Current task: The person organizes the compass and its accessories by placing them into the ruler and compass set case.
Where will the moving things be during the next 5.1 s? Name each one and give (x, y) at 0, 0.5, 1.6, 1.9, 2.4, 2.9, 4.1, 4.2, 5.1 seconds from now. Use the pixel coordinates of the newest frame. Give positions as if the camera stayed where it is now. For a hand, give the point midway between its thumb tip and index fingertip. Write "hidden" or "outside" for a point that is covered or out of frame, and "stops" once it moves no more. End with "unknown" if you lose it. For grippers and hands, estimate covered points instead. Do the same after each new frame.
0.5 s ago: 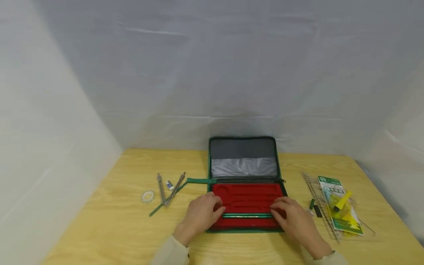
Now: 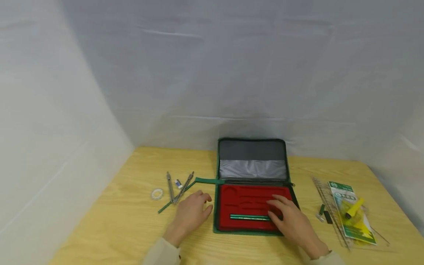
green pencil: (177, 197) (177, 197) (177, 197) (177, 196) (178, 197) (184, 204) (189, 218) (187, 220) (206, 207)
left hand: (207, 201) (189, 203) (161, 208) (161, 208) (162, 208) (167, 214) (172, 226) (170, 227) (183, 217)
right hand: (259, 205) (248, 201) (231, 202) (227, 203) (229, 203) (234, 203) (237, 207) (237, 207) (249, 203)

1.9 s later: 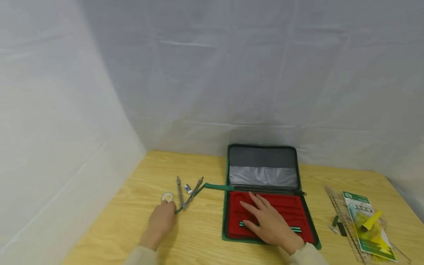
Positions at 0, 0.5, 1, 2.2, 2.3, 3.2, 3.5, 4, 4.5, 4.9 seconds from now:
green pencil: (187, 200) (189, 201) (194, 208) (198, 221) (196, 223) (212, 210) (231, 210) (260, 217) (268, 225) (268, 227)
left hand: (170, 211) (171, 212) (176, 218) (181, 230) (179, 231) (192, 222) (208, 219) (231, 221) (241, 224) (243, 225)
right hand: (235, 209) (238, 209) (243, 209) (246, 213) (246, 213) (258, 210) (265, 209) (276, 212) (284, 222) (286, 225)

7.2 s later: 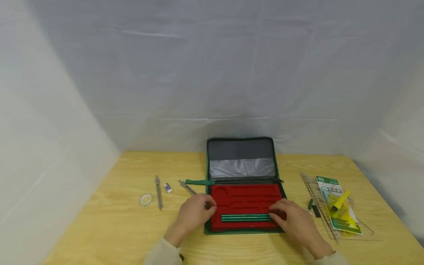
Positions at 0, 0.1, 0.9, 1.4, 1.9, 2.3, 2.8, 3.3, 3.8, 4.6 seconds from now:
silver metal compass: (190, 190) (190, 190) (190, 190) (197, 196) (194, 195) (184, 191) (178, 187) (197, 185) (227, 186) (259, 196)
left hand: (210, 206) (206, 203) (185, 196) (189, 192) (190, 193) (179, 193) (175, 187) (192, 187) (218, 189) (247, 195)
right hand: (260, 211) (259, 209) (248, 205) (247, 205) (248, 206) (251, 205) (252, 205) (256, 204) (264, 203) (275, 205)

